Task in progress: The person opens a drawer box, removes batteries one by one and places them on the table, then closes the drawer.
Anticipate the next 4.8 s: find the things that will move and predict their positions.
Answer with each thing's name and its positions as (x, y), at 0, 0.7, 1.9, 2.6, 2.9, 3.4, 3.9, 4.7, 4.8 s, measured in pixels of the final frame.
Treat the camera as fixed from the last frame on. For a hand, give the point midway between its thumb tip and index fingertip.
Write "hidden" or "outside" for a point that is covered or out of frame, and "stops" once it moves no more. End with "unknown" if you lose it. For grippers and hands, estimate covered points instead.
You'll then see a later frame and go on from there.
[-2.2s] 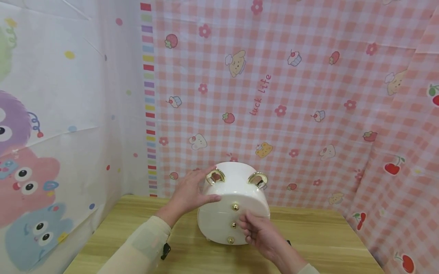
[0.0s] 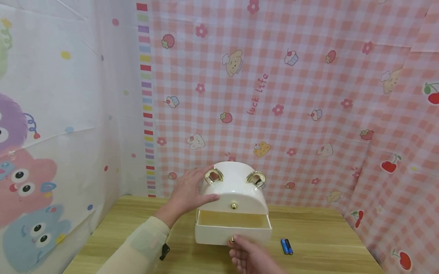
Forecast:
white middle drawer with gold knob: (233, 231) (233, 238) (231, 242) stops
green and gold battery: hidden (232, 217) (232, 217) (227, 219) (227, 219) (224, 225) (226, 232) stops
right hand: (228, 235) (227, 247) (236, 225) (229, 222) (229, 223) (224, 227) (222, 233) (229, 233) (229, 232)

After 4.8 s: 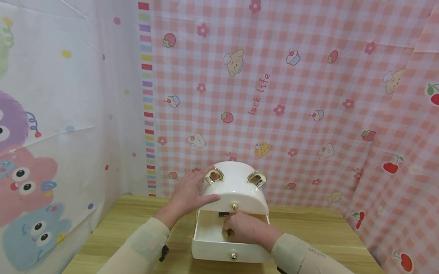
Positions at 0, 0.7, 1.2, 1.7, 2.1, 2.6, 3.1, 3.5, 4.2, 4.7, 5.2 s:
green and gold battery: (228, 234) (228, 234) (237, 225) (283, 205) (305, 206) (306, 229) (297, 244) (294, 246) stops
right hand: (229, 232) (225, 234) (233, 220) (277, 199) (297, 201) (298, 221) (291, 234) (289, 237) (287, 238) (286, 238) (285, 225)

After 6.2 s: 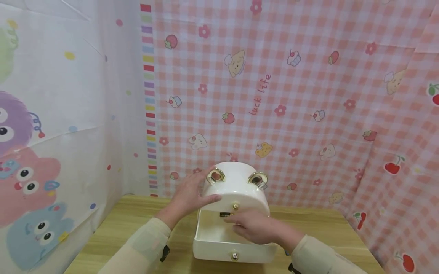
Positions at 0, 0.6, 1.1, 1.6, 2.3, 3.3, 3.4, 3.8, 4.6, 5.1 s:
black and gold battery: (225, 215) (220, 214) hidden hidden (230, 230) (231, 229) (232, 228) (243, 223) (285, 211) (299, 211)

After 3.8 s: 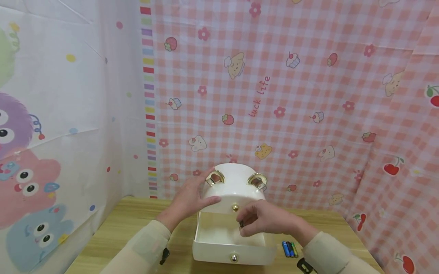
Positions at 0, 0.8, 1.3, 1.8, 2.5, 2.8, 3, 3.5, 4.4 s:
black and gold battery: (242, 225) (285, 213) (299, 212) (308, 219) (304, 242) (300, 247) stops
right hand: (238, 223) (279, 208) (291, 204) (299, 212) (295, 234) (293, 239) stops

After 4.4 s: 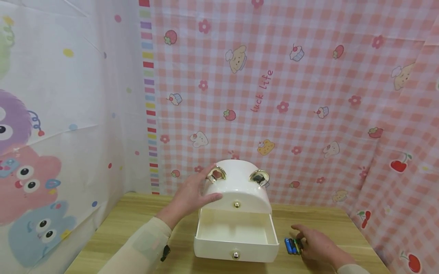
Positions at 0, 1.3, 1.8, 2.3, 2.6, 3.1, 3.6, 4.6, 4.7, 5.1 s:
white middle drawer with gold knob: (236, 239) (236, 239) (236, 239) (236, 239) (235, 238) (234, 231) (234, 224) stops
right hand: (293, 235) (274, 258) (238, 264) (232, 253) (231, 250) (231, 240) (230, 225) (231, 225) (231, 231) (231, 234)

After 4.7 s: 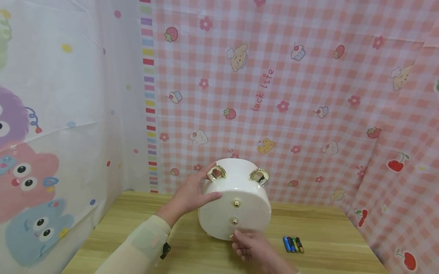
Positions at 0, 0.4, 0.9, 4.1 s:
white bottom drawer with gold knob: (229, 235) (229, 235) (231, 235) (229, 254)
right hand: (231, 230) (230, 232) (227, 233) (233, 262)

